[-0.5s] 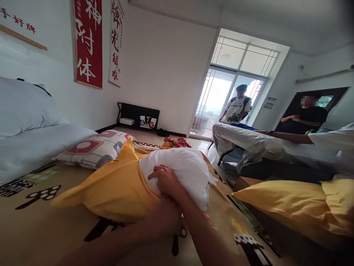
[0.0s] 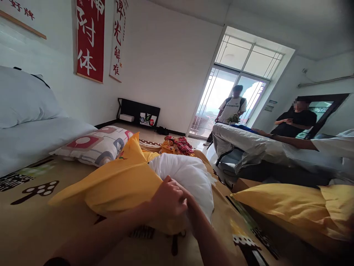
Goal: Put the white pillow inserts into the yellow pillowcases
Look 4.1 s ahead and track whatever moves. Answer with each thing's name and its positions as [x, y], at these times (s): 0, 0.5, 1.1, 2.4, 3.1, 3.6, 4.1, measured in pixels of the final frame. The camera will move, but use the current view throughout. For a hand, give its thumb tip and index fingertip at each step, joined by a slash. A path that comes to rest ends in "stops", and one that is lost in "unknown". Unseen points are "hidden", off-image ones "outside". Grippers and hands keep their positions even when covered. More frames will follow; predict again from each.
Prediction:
yellow pillowcase: [119, 186] [114, 186] [115, 185] [119, 176] [148, 166] [163, 161] [159, 160]
white pillow insert: hidden hidden [185, 213] [189, 221] [188, 182] [157, 205] [158, 210]
left hand: [181, 198]/[177, 199] [165, 193]/[157, 199] [166, 193]/[159, 197] [164, 181]/[159, 187] unknown

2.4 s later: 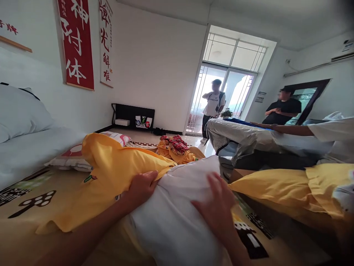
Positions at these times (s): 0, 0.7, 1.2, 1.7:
yellow pillowcase: [113, 177] [142, 165] [156, 160] [153, 159]
white pillow insert: [180, 211] [175, 173] [153, 202] [154, 204]
right hand: [192, 198]/[203, 178] [174, 187]/[171, 178] [151, 233]/[147, 206] [182, 187]/[182, 173]

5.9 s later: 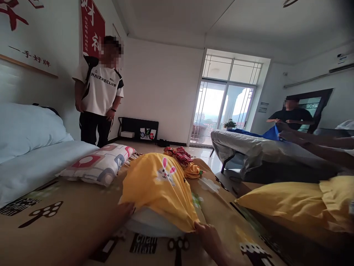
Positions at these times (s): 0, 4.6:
yellow pillowcase: [158, 188] [162, 171]
white pillow insert: [152, 220] [149, 194]
left hand: [131, 210]/[132, 213] [154, 181]/[151, 184]
right hand: [200, 229]/[196, 234] [153, 198]/[153, 200]

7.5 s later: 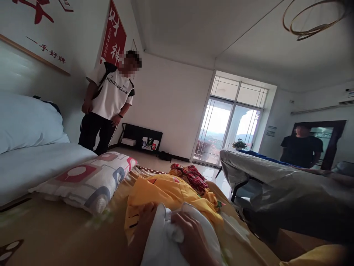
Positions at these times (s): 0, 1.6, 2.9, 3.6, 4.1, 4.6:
yellow pillowcase: [169, 194] [181, 199] [176, 198] [169, 201] [160, 198] [153, 200]
white pillow insert: [174, 236] [196, 254] [197, 255] [171, 250] [165, 259] outside
left hand: [155, 211]/[159, 214] [173, 233]/[176, 242] [166, 222]/[171, 220] [140, 230]/[145, 223] [154, 205]/[158, 192] [164, 208]/[161, 200]
right hand: [177, 238]/[168, 228] [210, 220]/[205, 226] [180, 235]/[178, 220] [194, 258]/[184, 231] unknown

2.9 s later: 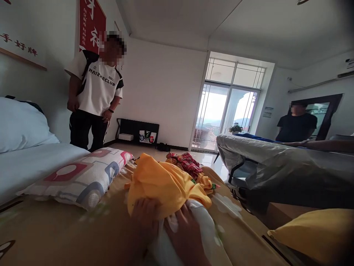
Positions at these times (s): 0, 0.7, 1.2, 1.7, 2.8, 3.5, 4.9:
yellow pillowcase: [163, 186] [159, 189] [149, 188] [142, 190] [168, 221] [172, 213] [183, 172]
white pillow insert: [185, 236] [159, 235] [153, 243] [145, 253] outside outside [160, 253]
left hand: [153, 210]/[158, 207] [128, 220]/[134, 213] [141, 195]/[147, 182] [154, 196]/[151, 190] outside [146, 254]/[135, 256] unknown
right hand: [169, 220]/[167, 206] [182, 239]/[172, 216] unknown

